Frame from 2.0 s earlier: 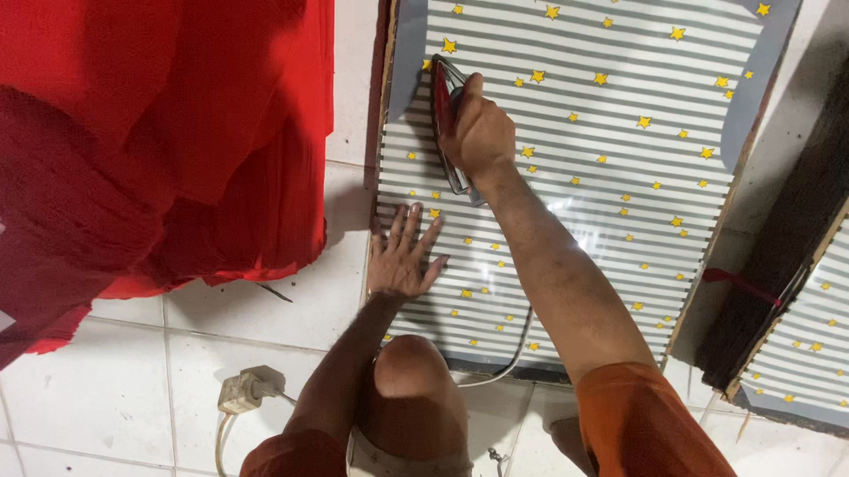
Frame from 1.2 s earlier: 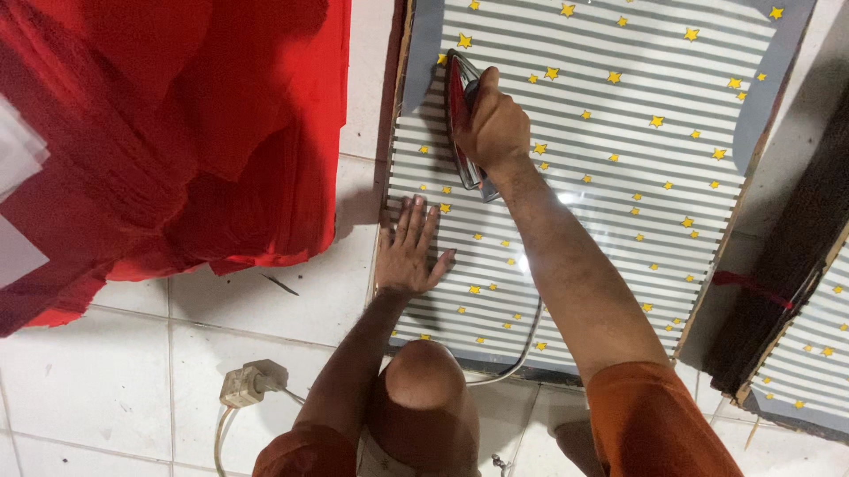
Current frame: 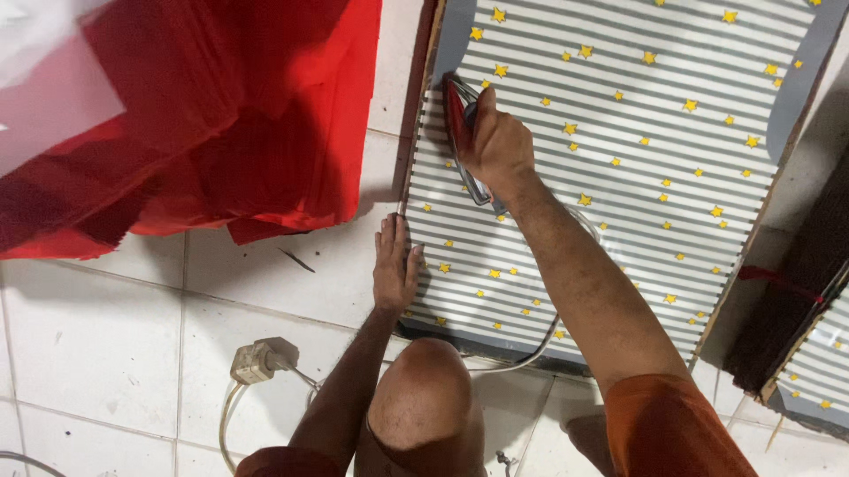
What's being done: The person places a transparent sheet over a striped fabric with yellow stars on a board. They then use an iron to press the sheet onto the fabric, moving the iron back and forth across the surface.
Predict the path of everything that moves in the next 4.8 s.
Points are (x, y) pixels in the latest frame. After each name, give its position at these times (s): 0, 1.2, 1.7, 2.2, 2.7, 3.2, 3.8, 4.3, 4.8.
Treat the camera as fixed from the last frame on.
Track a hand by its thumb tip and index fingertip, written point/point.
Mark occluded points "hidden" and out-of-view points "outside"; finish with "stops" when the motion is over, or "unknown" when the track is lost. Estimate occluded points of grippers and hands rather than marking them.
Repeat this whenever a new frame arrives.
red and chrome clothes iron: (470, 138) (478, 165) (471, 179) (446, 245) (445, 246) (447, 247) (437, 284) (437, 287) (427, 308)
left hand: (417, 249)/(400, 218) (416, 249)/(399, 220) (417, 253)/(400, 223) (427, 302)/(406, 273) (440, 353)/(425, 322) (436, 359)/(422, 329) (430, 362)/(420, 333) stops
right hand: (466, 130)/(482, 114) (449, 165)/(460, 152) (443, 176)/(456, 152) (430, 238)/(436, 217) (428, 237)/(437, 212) (433, 236)/(437, 214) (423, 286)/(425, 266) (424, 284)/(426, 266) (420, 308)/(416, 289)

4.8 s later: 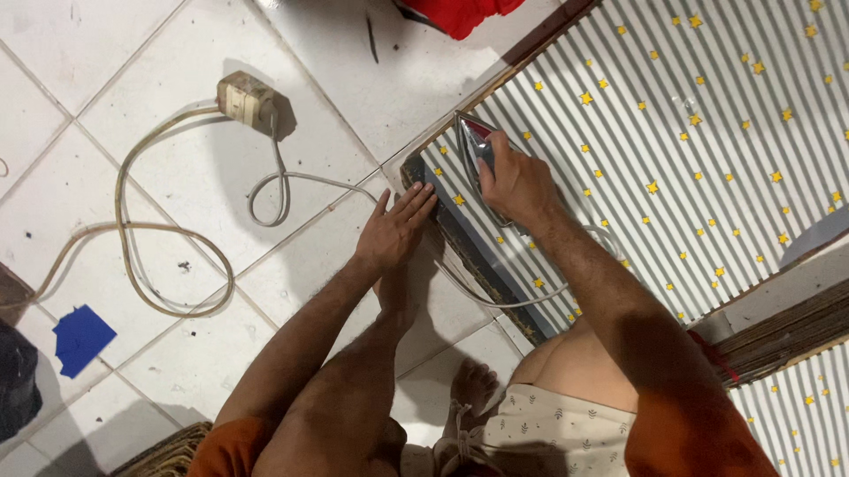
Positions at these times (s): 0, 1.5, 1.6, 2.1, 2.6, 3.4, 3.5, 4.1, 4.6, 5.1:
red and chrome clothes iron: (486, 168) (464, 174) (464, 176) (466, 175) (502, 223) (478, 201) (478, 200) (484, 198) (497, 216) (522, 253)
left hand: (420, 227)/(438, 196) (414, 224)/(436, 196) (416, 224)/(436, 196) (412, 214)/(434, 184) (410, 213)/(431, 184) (405, 211)/(425, 182) (412, 212)/(433, 184) (415, 216)/(436, 187) (413, 214)/(436, 189) (471, 227)/(452, 172)
right hand: (482, 163)/(490, 143) (451, 182)/(459, 163) (452, 182)/(458, 162) (453, 184)/(460, 160) (489, 234)/(496, 208) (468, 215)/(476, 195) (468, 214)/(477, 196) (473, 207)/(486, 189) (486, 229)/(498, 211) (516, 261)/(523, 243)

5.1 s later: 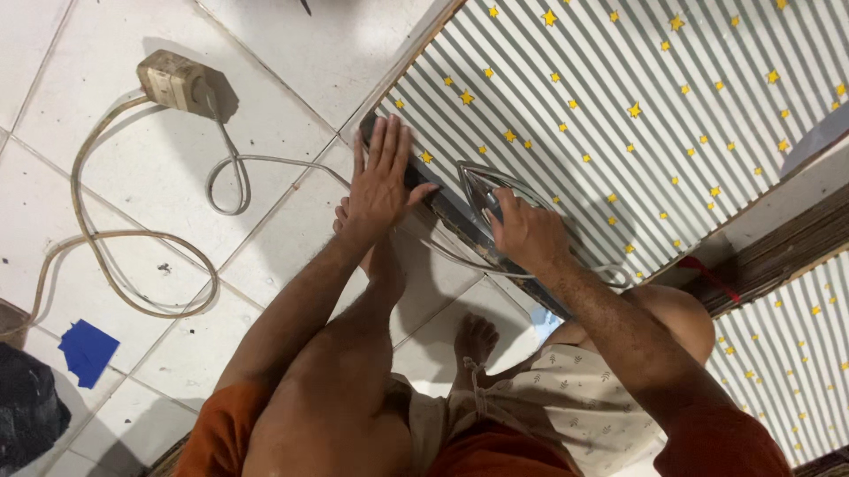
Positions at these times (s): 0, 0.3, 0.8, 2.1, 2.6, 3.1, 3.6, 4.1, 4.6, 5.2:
red and chrome clothes iron: (499, 203) (499, 203) (413, 120) (525, 218) (544, 217) (595, 281) (560, 256) (595, 307) (604, 334) (574, 336)
left hand: (442, 183)/(411, 126) (438, 187)/(408, 126) (411, 177)/(394, 137) (399, 142)/(395, 98) (459, 116)/(429, 70) (465, 116)/(444, 71) (458, 116)/(446, 75) (454, 111)/(431, 73) (447, 105)/(420, 63) (497, 135)/(474, 95)
right hand: (493, 213)/(498, 192) (492, 218)/(497, 195) (408, 128)/(415, 105) (509, 227)/(521, 210) (520, 226)/(537, 205) (601, 276)/(611, 288) (560, 249)/(573, 258) (597, 301)/(608, 309) (607, 337)/(618, 343) (558, 330)/(565, 325)

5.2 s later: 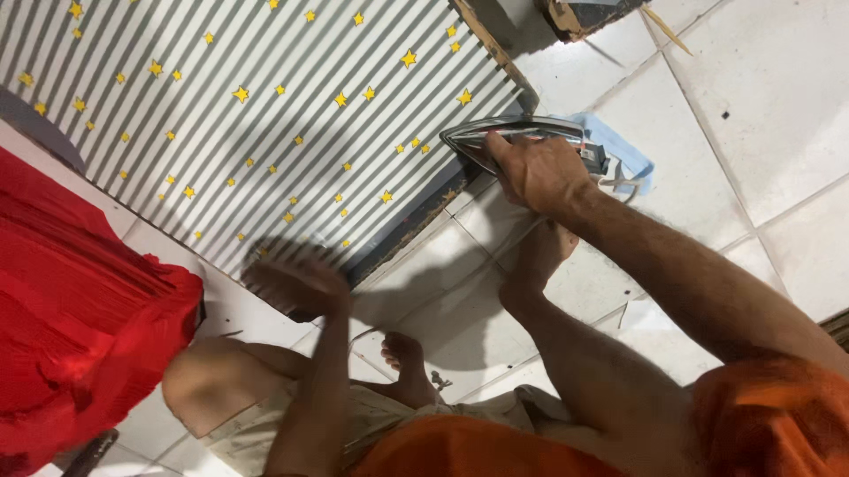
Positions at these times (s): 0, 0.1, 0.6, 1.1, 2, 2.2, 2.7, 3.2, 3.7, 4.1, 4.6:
red and chrome clothes iron: (520, 146) (518, 146) (519, 149) (521, 148) (504, 112) (490, 119) (473, 65) (446, 72) (385, 141) (379, 140) (408, 27)
left hand: (285, 243)/(258, 260) (375, 222)/(339, 207) (433, 225)/(424, 191) (434, 223)/(424, 191) (434, 224)/(423, 191) (433, 225)/(423, 191) (441, 228)/(421, 190) (394, 205)/(343, 180) (391, 208)/(340, 181) (394, 211)/(342, 181) (386, 209)/(339, 183)
right hand: (502, 173)/(502, 157) (498, 169)/(498, 153) (501, 174)/(500, 158) (502, 172)/(500, 156) (484, 130)/(495, 106) (476, 132)/(489, 103) (462, 52)/(487, 21) (437, 74)/(458, 20) (371, 154)/(386, 130) (373, 151)/(384, 127) (391, 5)/outside

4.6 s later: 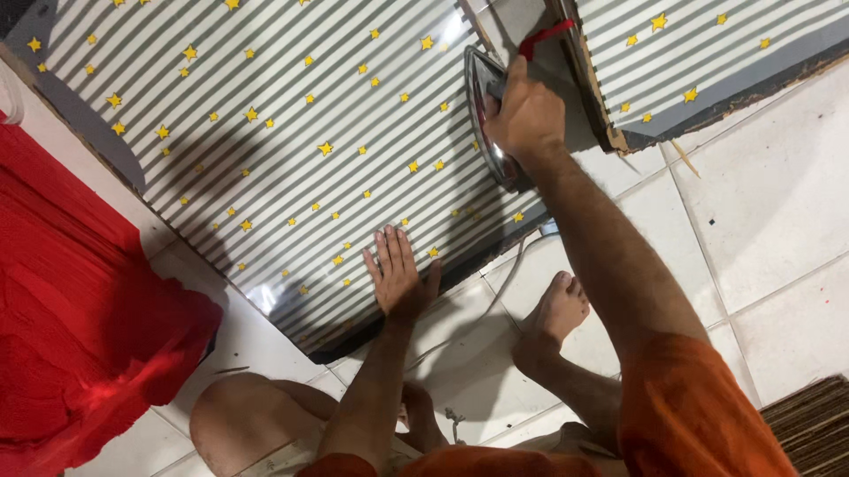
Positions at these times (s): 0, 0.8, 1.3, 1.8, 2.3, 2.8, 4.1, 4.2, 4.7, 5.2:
red and chrome clothes iron: (496, 117) (412, 87) (427, 35) (462, 73) (521, 142) (465, 152) (423, 2) (424, 3) (337, 28) outside
left hand: (437, 260)/(399, 230) (438, 259)/(399, 229) (436, 254)/(397, 228) (436, 261)/(395, 229) (424, 255)/(384, 225) (426, 255)/(386, 224) (418, 261)/(383, 228) (403, 246)/(386, 234) (406, 217)/(352, 200) (407, 217)/(352, 201)
right hand: (488, 98)/(517, 64) (395, 61)/(408, 60) (412, 5)/outside (453, 41)/outside (523, 122)/(565, 93) (446, 144)/(470, 134) outside outside (298, 4)/outside outside

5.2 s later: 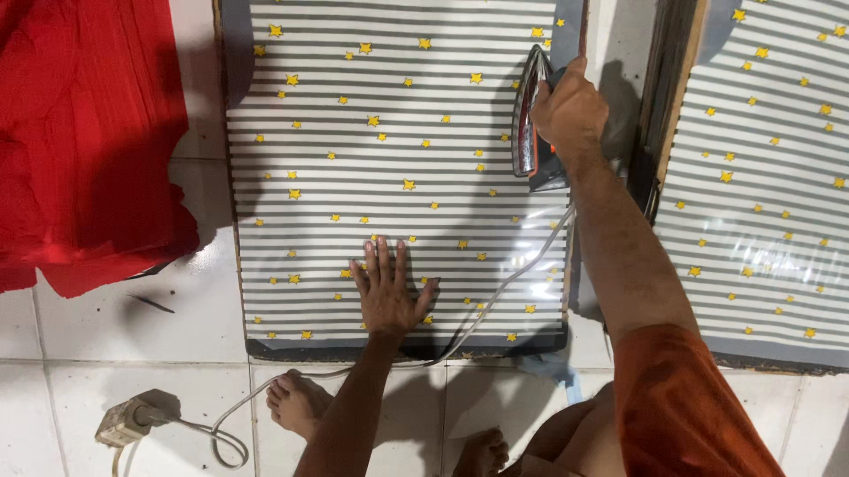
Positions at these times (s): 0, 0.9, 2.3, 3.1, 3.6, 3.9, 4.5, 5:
red and chrome clothes iron: (539, 117) (534, 109) (538, 109) (542, 118) (538, 131) (538, 103) (542, 61) (538, 65)
right hand: (540, 86)/(587, 59) (540, 78)/(584, 58) (557, 99)/(579, 70) (557, 99)/(582, 67) (553, 117)/(581, 84) (553, 80)/(582, 39) (564, 21)/(573, 24) (566, 23)/(581, 24)

